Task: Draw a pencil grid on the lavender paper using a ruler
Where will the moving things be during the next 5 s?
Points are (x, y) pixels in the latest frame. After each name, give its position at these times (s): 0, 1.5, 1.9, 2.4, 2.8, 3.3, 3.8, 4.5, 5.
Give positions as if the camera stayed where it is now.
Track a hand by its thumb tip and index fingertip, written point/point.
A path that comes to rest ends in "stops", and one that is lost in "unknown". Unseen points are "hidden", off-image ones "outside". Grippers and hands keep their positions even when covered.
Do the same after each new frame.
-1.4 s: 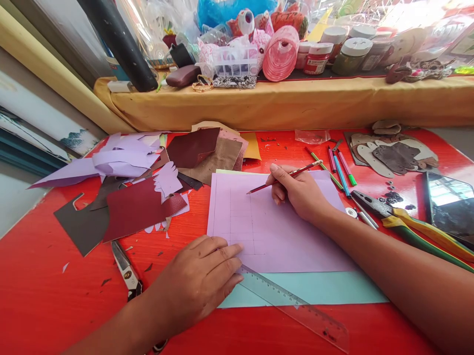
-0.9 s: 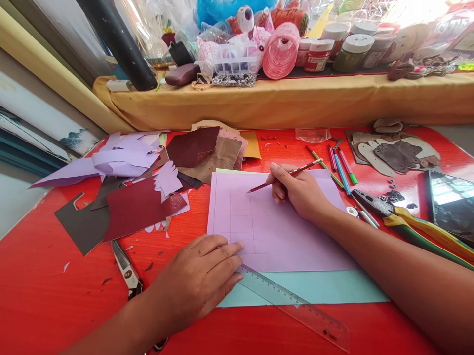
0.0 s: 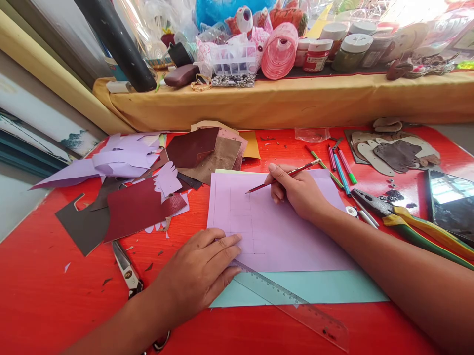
red pencil: (283, 177) (283, 176) (285, 176) (285, 177) (287, 177) (285, 176) (319, 233) (329, 246) (332, 247)
clear plastic ruler: (287, 303) (287, 303) (287, 303) (287, 303) (287, 303) (277, 329) (264, 301) (260, 290) (260, 287)
left hand: (236, 264)/(243, 250) (229, 224)/(236, 213) (232, 226)/(236, 205) (232, 228)/(235, 210) (231, 238)/(237, 229) (237, 270)/(257, 270) (254, 285)/(263, 262) (259, 296)/(265, 255) (257, 295)/(261, 252)
right hand: (266, 160)/(268, 186) (264, 161)/(267, 186) (266, 160)/(268, 186) (270, 160)/(268, 184) (273, 159)/(270, 183) (273, 156)/(271, 181) (305, 211)/(298, 235) (317, 228)/(298, 244) (316, 228)/(299, 246)

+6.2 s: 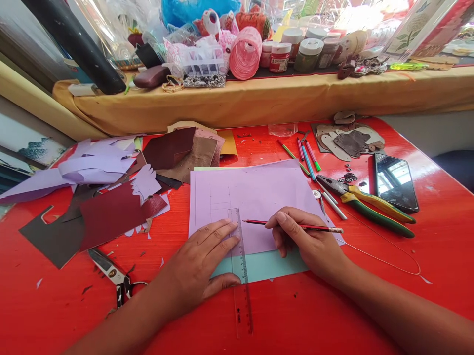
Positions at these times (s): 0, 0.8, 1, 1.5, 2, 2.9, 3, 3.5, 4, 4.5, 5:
red pencil: (293, 226) (293, 226) (293, 226) (292, 225) (290, 227) (290, 228) (290, 228) (290, 228) (289, 228) (289, 227) (282, 225)
right hand: (275, 212)/(268, 232) (275, 212)/(267, 233) (275, 213)/(267, 232) (275, 213)/(266, 231) (273, 214)/(264, 232) (272, 215)/(263, 233) (272, 215)/(263, 233) (273, 215)/(264, 232) (272, 215)/(262, 232) (271, 215)/(263, 232) (268, 215)/(257, 228)

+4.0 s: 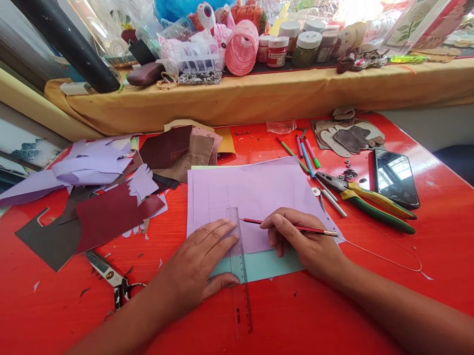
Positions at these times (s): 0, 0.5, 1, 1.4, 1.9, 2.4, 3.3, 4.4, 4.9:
red pencil: (288, 227) (288, 226) (281, 224) (280, 224) (279, 224) (279, 225) (287, 232) (291, 235) (291, 236)
right hand: (270, 214)/(261, 231) (270, 214)/(261, 231) (266, 215)/(256, 227) (264, 215)/(256, 227) (264, 216)/(255, 228) (262, 216)/(255, 229) (267, 217)/(265, 239) (268, 218)/(269, 247) (268, 218)/(269, 246)

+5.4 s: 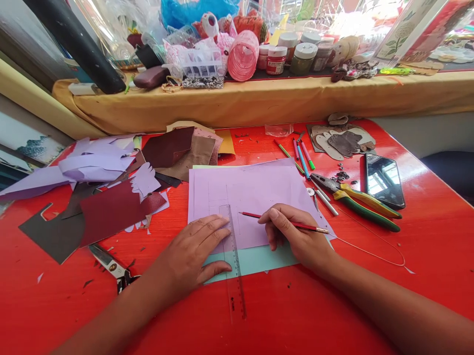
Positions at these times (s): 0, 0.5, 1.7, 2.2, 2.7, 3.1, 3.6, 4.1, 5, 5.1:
red pencil: (282, 222) (277, 219) (278, 220) (279, 221) (279, 222) (279, 222) (279, 222) (279, 218) (234, 216) (234, 217)
clear plastic ruler: (232, 261) (215, 265) (192, 259) (192, 260) (192, 261) (192, 260) (194, 261) stops
left hand: (230, 264)/(230, 232) (214, 264)/(218, 233) (193, 259)/(200, 226) stops
right hand: (266, 208)/(261, 226) (263, 208)/(254, 222) (261, 207)/(257, 228) (262, 211)/(258, 229) (263, 211)/(257, 229) (262, 211)/(258, 230) (262, 211)/(257, 229) (265, 204)/(258, 222) (221, 202)/(219, 221) (221, 203)/(219, 221)

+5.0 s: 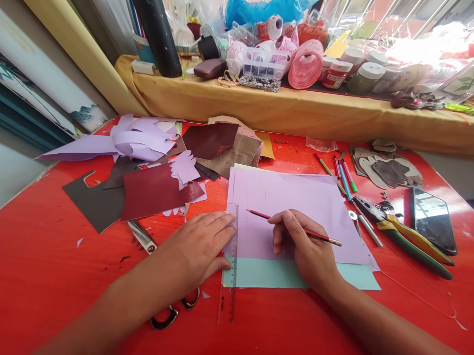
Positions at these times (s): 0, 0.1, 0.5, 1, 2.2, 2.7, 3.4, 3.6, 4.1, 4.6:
red pencil: (292, 226) (291, 227) (288, 227) (284, 229) (278, 230) (278, 231) (285, 237) (286, 240) stops
right hand: (281, 209)/(268, 226) (281, 210)/(268, 227) (276, 210)/(266, 229) (270, 214)/(260, 231) (265, 218)/(253, 231) (264, 218)/(255, 233) (270, 219)/(261, 243) (270, 220)/(263, 248) (270, 223)/(264, 251) (270, 222)/(264, 251)

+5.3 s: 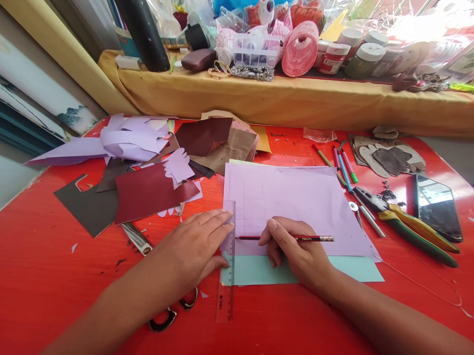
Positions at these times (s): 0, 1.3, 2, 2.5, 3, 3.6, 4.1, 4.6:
red pencil: (284, 238) (284, 238) (284, 237) (285, 238) (291, 227) (308, 218) (338, 252) (353, 277)
left hand: (223, 254)/(234, 228) (223, 253)/(232, 225) (223, 253)/(232, 226) (222, 253)/(233, 226) (222, 249)/(231, 226) (238, 253)/(248, 228) (245, 252)/(252, 225) unknown
right hand: (265, 218)/(261, 247) (267, 219)/(261, 247) (267, 219)/(261, 247) (267, 219)/(261, 249) (281, 204)/(271, 232) (306, 196)/(284, 215) (321, 244)/(305, 241) (338, 269)/(317, 262)

